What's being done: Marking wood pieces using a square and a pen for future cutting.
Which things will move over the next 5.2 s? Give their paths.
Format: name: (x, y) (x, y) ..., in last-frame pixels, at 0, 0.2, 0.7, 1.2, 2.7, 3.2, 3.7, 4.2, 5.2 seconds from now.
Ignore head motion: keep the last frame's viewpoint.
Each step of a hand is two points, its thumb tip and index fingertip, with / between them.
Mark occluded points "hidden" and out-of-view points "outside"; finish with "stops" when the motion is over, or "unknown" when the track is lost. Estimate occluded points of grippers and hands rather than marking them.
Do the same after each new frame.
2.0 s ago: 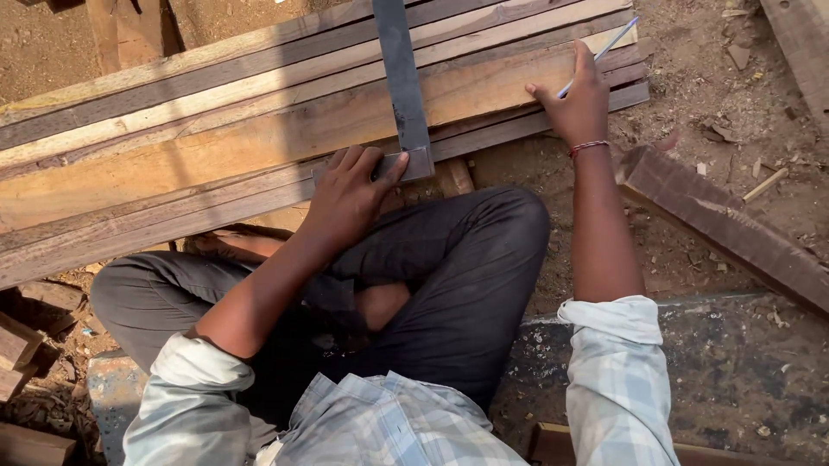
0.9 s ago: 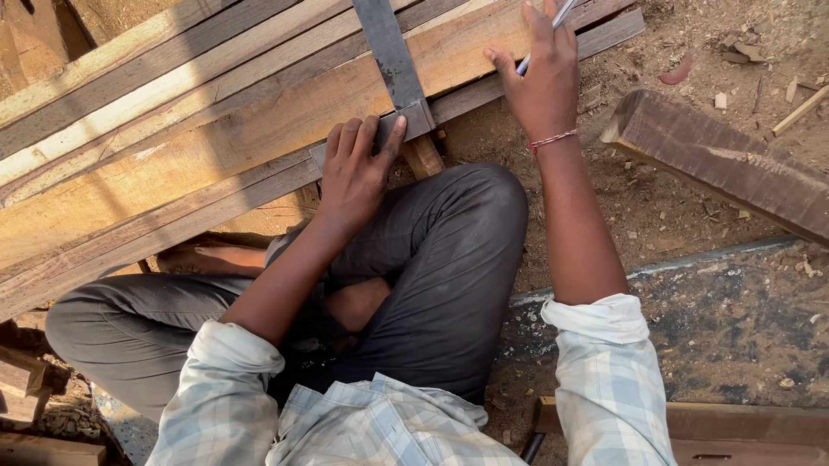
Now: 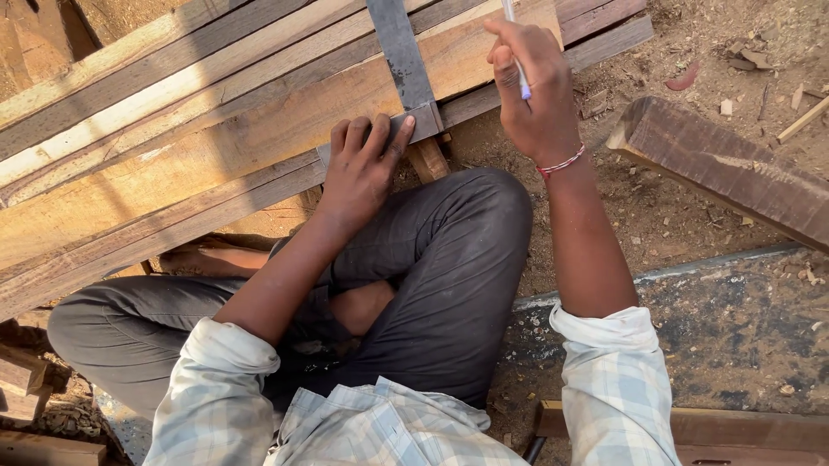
metal try square: (408, 67) (405, 65) (406, 66) (412, 68) (413, 62) (400, 72) (45, 184) (45, 209) (253, 94)
white and blue pen: (516, 49) (473, 60) (459, 63) (511, 46) (469, 67) (519, 63) (230, 91) outside outside
light tan wooden plank: (246, 140) (246, 140) (246, 140) (246, 140) (246, 140) (246, 140) (210, 171) (399, 86) outside
left hand: (384, 158)/(409, 119) (384, 160)/(408, 118) (387, 160)/(410, 119) (390, 158)/(416, 119) (389, 157)/(414, 114) (369, 158)/(395, 121) (126, 277)/(93, 241) (119, 296)/(85, 261) (275, 188)/(270, 152)
right hand: (499, 51)/(487, 23) (461, 48)/(444, 35) (452, 59)/(438, 53) (502, 43)/(491, 19) (459, 64)/(455, 48) (497, 64)/(498, 35) (274, 198)/(222, 110) (563, 58)/outside (524, 40)/outside

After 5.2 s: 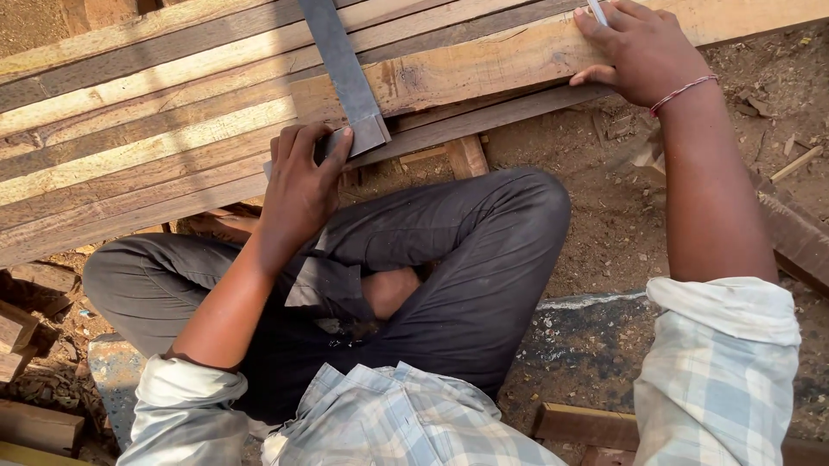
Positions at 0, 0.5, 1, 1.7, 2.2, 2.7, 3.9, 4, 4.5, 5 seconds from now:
metal try square: (350, 80) (344, 70) (339, 57) (380, 61) (389, 66) (389, 66) (393, 67) (393, 67) (390, 70) (385, 70)
white and blue pen: (598, 13) hidden hidden hidden hidden hidden (598, 29) (599, 26) (523, 62) (432, 72)
light tan wooden plank: (674, 26) (641, 24) (582, 31) (554, 54) (546, 56) (543, 54) (561, 47) (562, 45) (609, 47) (609, 47)
left hand: (344, 168)/(355, 133) (336, 157)/(348, 118) (328, 147)/(344, 105) (348, 135)/(378, 99) (355, 137)/(382, 107) (358, 138)/(381, 105) (360, 143)/(385, 112) (361, 143)/(386, 111) (357, 142)/(383, 115) (362, 138)/(382, 111)
right hand: (575, 80)/(585, 13) (573, 66)/(575, 13) (586, 54)/(608, 24) (579, 82)/(599, 39) (580, 72)/(607, 35) (581, 74)/(603, 37) (574, 80)/(591, 30) (574, 80)/(590, 26) (500, 77)/(501, 22) (423, 61)/(416, 52)

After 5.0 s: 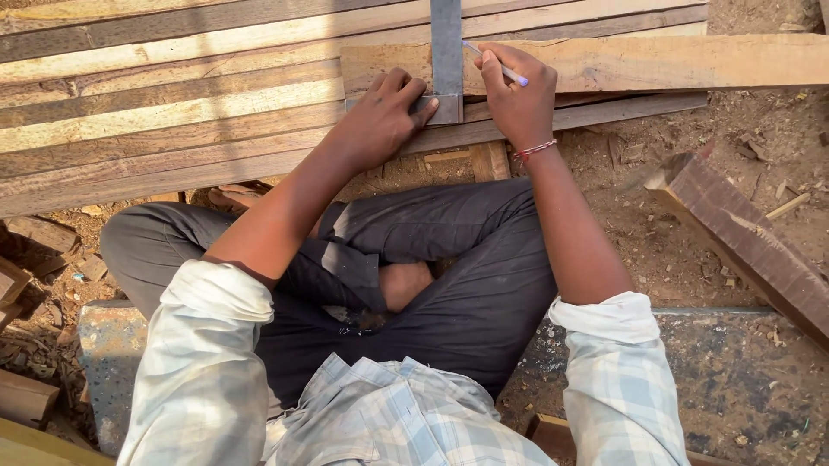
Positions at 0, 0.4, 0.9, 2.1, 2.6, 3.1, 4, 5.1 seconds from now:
metal try square: (447, 58) (446, 54) (450, 54) (447, 52) (451, 47) (321, 79) (297, 93) (297, 93)
white and blue pen: (496, 63) (517, 109) (519, 51) (506, 61) (530, 109) (547, 102) (661, 111) (526, 65)
light tan wooden plank: (674, 62) (674, 62) (687, 56) (686, 50) (686, 50) (686, 50) (767, 73) (294, 153)
left hand: (415, 121)/(437, 98) (413, 120)/(437, 97) (413, 118)/(437, 96) (414, 127)/(435, 95) (414, 115)/(438, 92) (312, 180)/(328, 124) (440, 140)/(428, 51) (267, 307)/(188, 275)
right hand: (491, 51)/(483, 43) (506, 102)/(497, 100) (500, 54)/(500, 41) (504, 49)/(496, 31) (517, 108)/(508, 108) (522, 98)/(524, 79) (627, 84)/(662, 73) (412, 52)/outside

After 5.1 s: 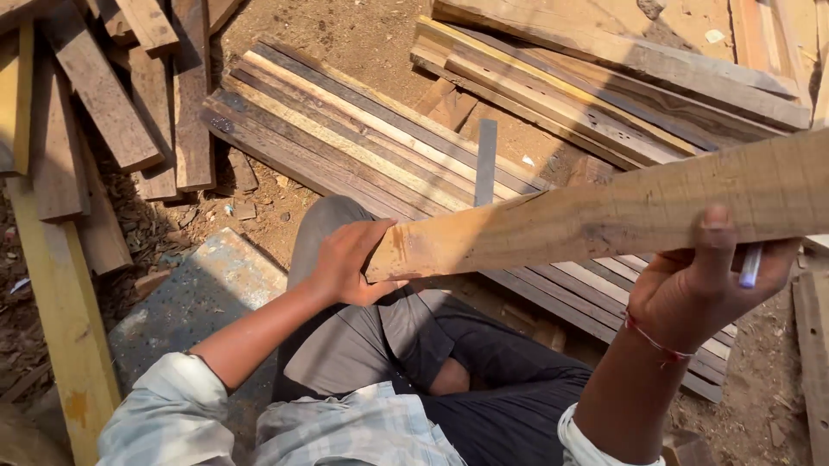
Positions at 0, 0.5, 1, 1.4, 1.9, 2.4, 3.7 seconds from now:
metal try square: (484, 181) (484, 181) (484, 181) (484, 181) (484, 181) (476, 160) (568, 248)
white and blue pen: (753, 263) (309, 88) (273, 101) (410, 144) (586, 217) (478, 183) (532, 283)
light tan wooden plank: (635, 212) (247, 50) (153, 87) (179, 69) (179, 69) hidden hidden
wooden plank with a black stain: (460, 142) (460, 142) (460, 142) (460, 142) (508, 119) (463, 87) (516, 134)
left hand: (399, 281)/(391, 222) (311, 217)/(259, 178) (118, 45)/(115, 50) (235, 119)/(225, 90) (466, 123)/(454, 79) (478, 122)/(470, 97) (466, 135)/(447, 96)
right hand: (705, 217)/(757, 189) (259, 106)/(286, 65) (239, 98)/(237, 88) (390, 147)/(390, 140) (541, 215)/(569, 199) (445, 215)/(463, 177) (523, 274)/(522, 262)

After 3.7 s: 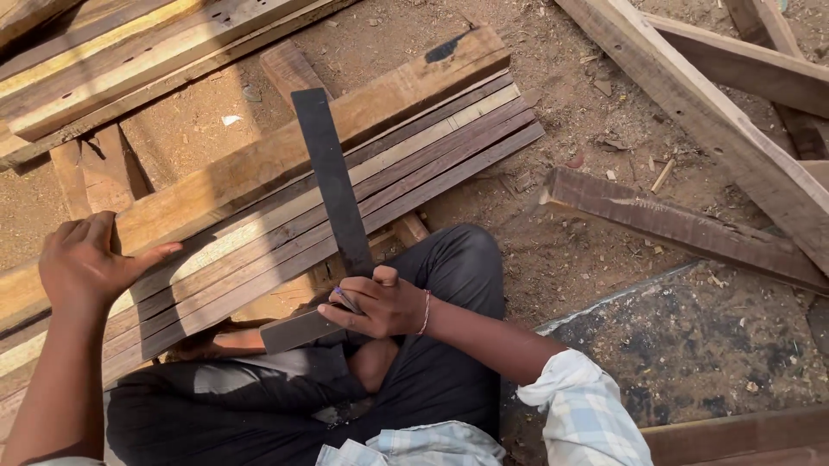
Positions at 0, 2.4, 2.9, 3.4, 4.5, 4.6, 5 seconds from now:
metal try square: (346, 227) (421, 200) (423, 216) (420, 216) (363, 226) stops
white and blue pen: (347, 302) (411, 267) (412, 273) (413, 271) (360, 294) stops
wooden plank with a black stain: (207, 197) outside (134, 295) (122, 286) (183, 231) (186, 230) (212, 235)
left hand: (173, 251)/(108, 252) outside outside outside (246, 235)/(231, 201) (244, 234)/(231, 202) (249, 248)/(239, 207)
right hand: (336, 300)/(319, 306) (387, 264)/(375, 258) (396, 276)/(381, 266) (394, 279)/(379, 266) (351, 295)/(335, 298) (352, 294)/(337, 297) (350, 304)/(336, 298)

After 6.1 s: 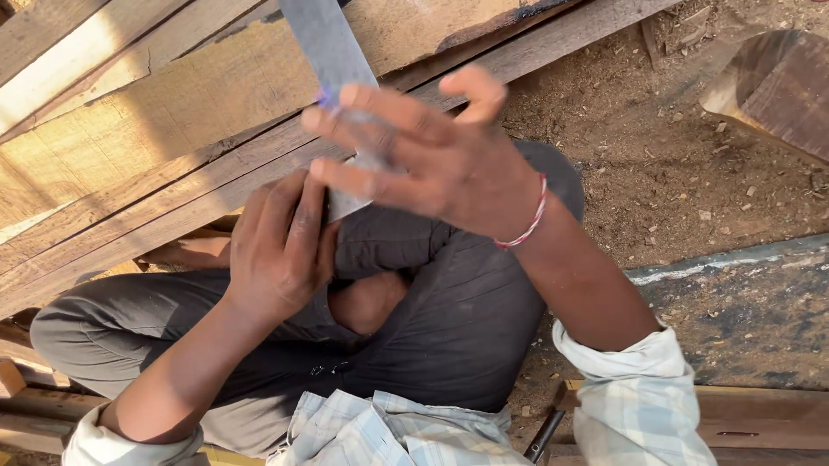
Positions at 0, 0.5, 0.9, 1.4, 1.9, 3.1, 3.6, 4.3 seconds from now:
metal try square: (343, 78) (392, 47) (392, 44) (379, 36) (371, 35) (387, 44) (385, 41) (218, 100)
white and blue pen: (356, 123) (606, 25) (618, 29) (485, 44) (455, 88) hidden (499, 34) (460, 82)
left hand: (335, 219)/(322, 176) (330, 140)/(354, 95) (335, 137)/(357, 92) (333, 145)/(340, 90) (334, 155)/(335, 93) (336, 144)/(352, 94) (338, 151)/(351, 92) (206, 216)/(203, 162)
right hand: (354, 169)/(321, 162) (504, 23)/outside outside (488, 7)/(454, 6) (447, 60)/(433, 55) unknown

